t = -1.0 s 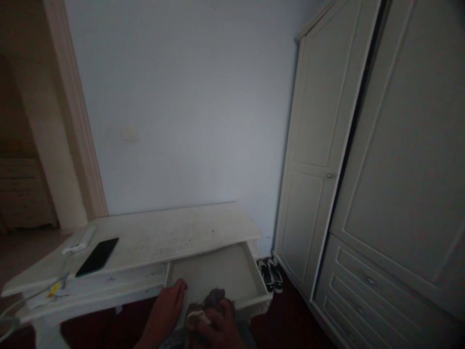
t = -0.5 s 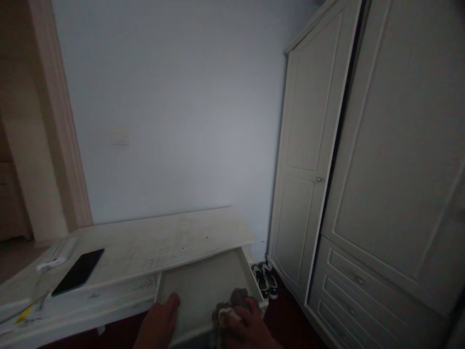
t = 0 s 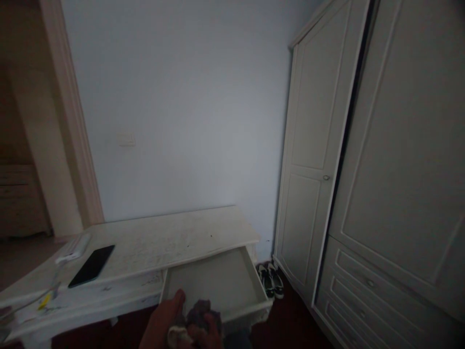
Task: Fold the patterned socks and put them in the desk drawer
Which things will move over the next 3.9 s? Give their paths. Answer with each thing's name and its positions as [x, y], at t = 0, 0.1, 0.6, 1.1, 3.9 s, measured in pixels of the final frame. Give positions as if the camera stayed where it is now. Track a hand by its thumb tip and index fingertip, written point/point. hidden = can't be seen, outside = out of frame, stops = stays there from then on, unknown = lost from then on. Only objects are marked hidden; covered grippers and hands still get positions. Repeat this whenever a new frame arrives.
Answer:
gray and white bunched cloth: [193, 322] [196, 324] [246, 311] [210, 323] [198, 320]
right hand: outside/[182, 344] outside/[182, 345] [237, 333]/[239, 318] outside [185, 339]/[191, 340]

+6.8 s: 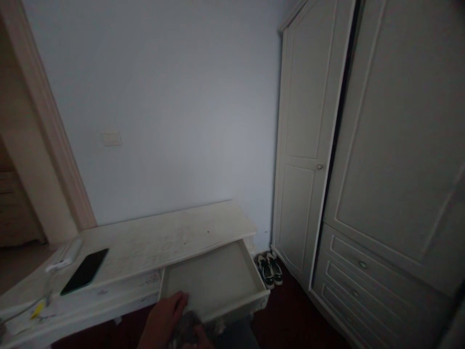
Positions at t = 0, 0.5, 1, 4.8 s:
gray and white bunched cloth: [257, 309] [257, 308] [244, 266] hidden

